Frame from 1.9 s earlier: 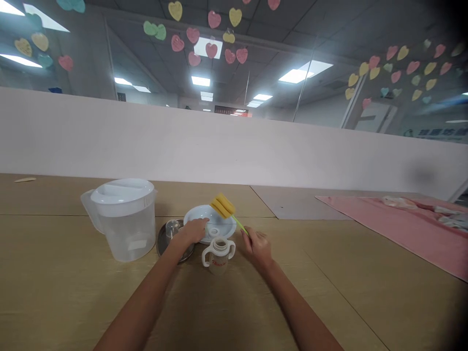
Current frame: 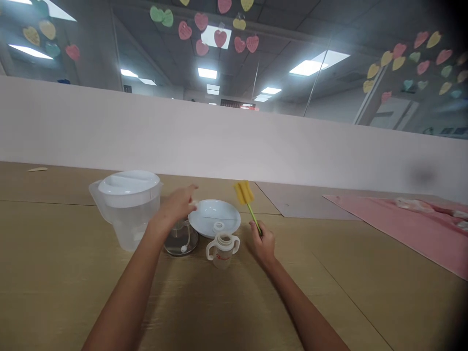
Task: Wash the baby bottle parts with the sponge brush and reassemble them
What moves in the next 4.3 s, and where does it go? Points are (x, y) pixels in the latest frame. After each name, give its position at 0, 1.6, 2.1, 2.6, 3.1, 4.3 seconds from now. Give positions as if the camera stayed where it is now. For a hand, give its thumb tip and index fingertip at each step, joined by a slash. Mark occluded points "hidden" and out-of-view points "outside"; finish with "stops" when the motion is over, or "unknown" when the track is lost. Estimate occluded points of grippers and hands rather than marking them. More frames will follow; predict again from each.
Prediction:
yellow sponge brush with green handle: (249, 206) (246, 207) (240, 210) (237, 217) (244, 206) (242, 209)
white collar ring with nipple: (219, 226) hidden (214, 195) (222, 201) (213, 196) (175, 237)

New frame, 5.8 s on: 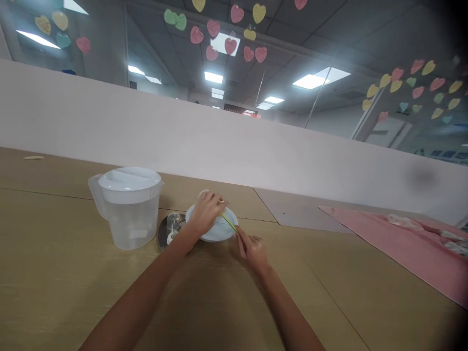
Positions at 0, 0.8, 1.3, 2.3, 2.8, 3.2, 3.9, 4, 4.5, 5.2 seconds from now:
yellow sponge brush with green handle: (225, 218) (242, 226) (238, 217) stops
baby bottle with white handles: (208, 205) (225, 230) (223, 249) stops
clear straw with white weight: (184, 241) (184, 241) (184, 241) (184, 241) (184, 240) (184, 239) (183, 237) (183, 235) (180, 238) (187, 210)
thin wire straw brush: (220, 222) (220, 222) (220, 222) (220, 222) (220, 222) (223, 224) (229, 226) (227, 225) (212, 215) (207, 215)
left hand: (216, 211)/(229, 206) (231, 233)/(230, 202) (225, 260)/(238, 232) (170, 233)/(175, 229) (182, 234)/(185, 234) unknown
right hand: (238, 235)/(234, 225) (245, 237)/(245, 240) (236, 232)/(232, 225) (237, 230)/(236, 223) (241, 230)/(236, 224) (240, 231)/(235, 225) (244, 220)/(243, 216) (240, 213)/(240, 211) (224, 204)/(222, 202) (214, 201)/(209, 209)

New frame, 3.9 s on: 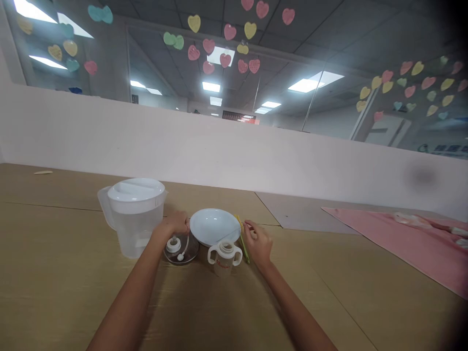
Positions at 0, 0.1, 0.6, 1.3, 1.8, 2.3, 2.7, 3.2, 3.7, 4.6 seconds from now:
clear straw with white weight: (186, 244) (187, 242) (184, 246) (189, 217) (215, 210) (213, 211) (214, 210) (219, 210) (220, 210) (216, 214)
thin wire straw brush: (230, 231) (228, 230) (214, 221) (208, 222) (236, 205) (230, 208) (230, 208) (230, 207) (227, 206) hidden
left hand: (184, 234)/(186, 234) (186, 232)/(187, 233) (189, 232)/(190, 230) (182, 219)/(183, 223) (217, 214)/(220, 215) (214, 213)/(215, 216) (216, 211)/(217, 215) (223, 210)/(222, 217) (225, 210)/(225, 217) (221, 216)/(220, 221)
right hand: (245, 224)/(244, 221) (241, 218)/(241, 216) (225, 209)/(223, 208) (215, 207)/(211, 215) (261, 199)/(249, 202) (247, 203)/(235, 205) (245, 204)/(233, 205) (242, 202)/(230, 207) (227, 206)/(219, 209) (220, 209)/(223, 216)

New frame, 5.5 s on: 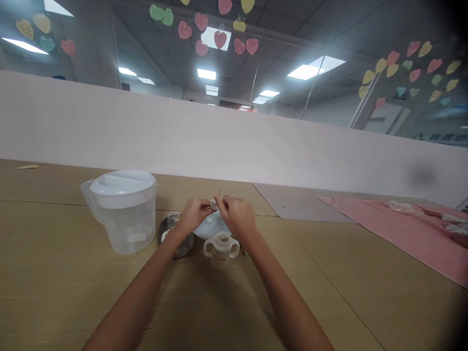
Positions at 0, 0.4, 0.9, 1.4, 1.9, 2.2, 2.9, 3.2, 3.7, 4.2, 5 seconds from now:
white collar ring with nipple: (165, 236) (165, 236) (165, 236) (165, 236) (165, 236) (165, 236) (165, 236) (168, 238) (171, 233) (217, 211) (223, 204)
clear straw with white weight: (212, 206) (217, 209) (202, 213) (206, 213) (220, 206) (223, 214) (221, 243) (220, 247) stops
thin wire straw brush: (219, 196) (222, 197) (226, 194) (221, 213) (217, 216) (214, 217) (206, 222) stops
left hand: (215, 207)/(216, 212) (218, 212)/(219, 215) (205, 211)/(207, 214) (207, 216)/(208, 218) (227, 209)/(225, 211) (220, 215)/(218, 221) (184, 228)/(180, 228) (171, 233)/(174, 227) (170, 228)/(179, 221) (214, 207)/(221, 197) (221, 199)/(222, 203)
right hand: (216, 198)/(222, 208) (221, 196)/(223, 203) (229, 189)/(227, 203) (225, 206)/(225, 210) (230, 191)/(228, 205) (218, 209)/(225, 213) (221, 220)/(226, 222) (214, 231)/(221, 225) (213, 237)/(216, 224) (210, 215)/(211, 198) (217, 204)/(218, 184)

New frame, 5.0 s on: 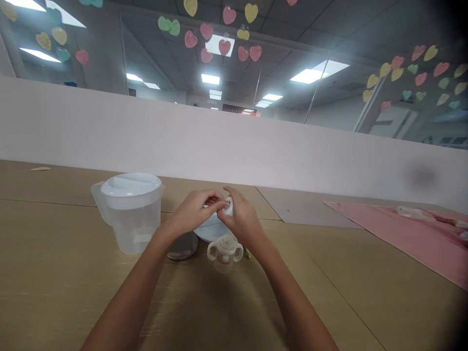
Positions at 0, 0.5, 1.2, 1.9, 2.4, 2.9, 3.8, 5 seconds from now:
white collar ring with nipple: (228, 207) (230, 202) (230, 207) (233, 236) (230, 241) stops
left hand: (226, 202)/(227, 206) (221, 195)/(223, 198) (226, 206)/(224, 209) (228, 260)/(235, 242) (227, 261)/(235, 243) (228, 260)/(233, 244) (227, 260)/(234, 237) (219, 254)/(225, 229)
right hand: (222, 206)/(222, 187) (222, 200)/(223, 180) (225, 207)/(228, 198) (230, 238)/(226, 237) (234, 236)/(225, 234) (220, 230)/(233, 226) (228, 242)/(227, 233) (227, 240)/(226, 222)

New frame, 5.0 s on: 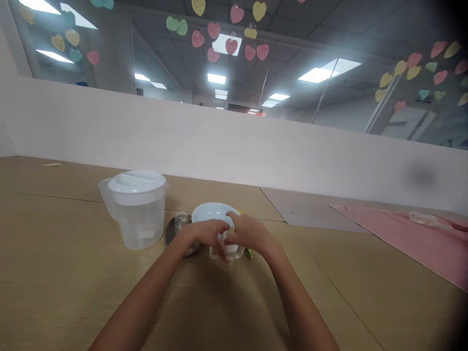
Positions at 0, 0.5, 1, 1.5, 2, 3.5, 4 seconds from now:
clear bottle cap: (181, 221) (184, 219) (234, 226) (234, 227) (229, 236) (230, 218) hidden
left hand: (221, 253)/(227, 229) (185, 217)/(187, 216) (238, 237)/(241, 223) (239, 244)/(240, 223) (229, 258)/(220, 230) (227, 257)/(216, 234) (225, 256)/(216, 235)
right hand: (229, 240)/(228, 222) (229, 233)/(233, 217) (233, 239)/(231, 220) (234, 243)/(234, 229) (227, 247)/(222, 230) (229, 222)/(232, 216) (217, 227)/(219, 229)

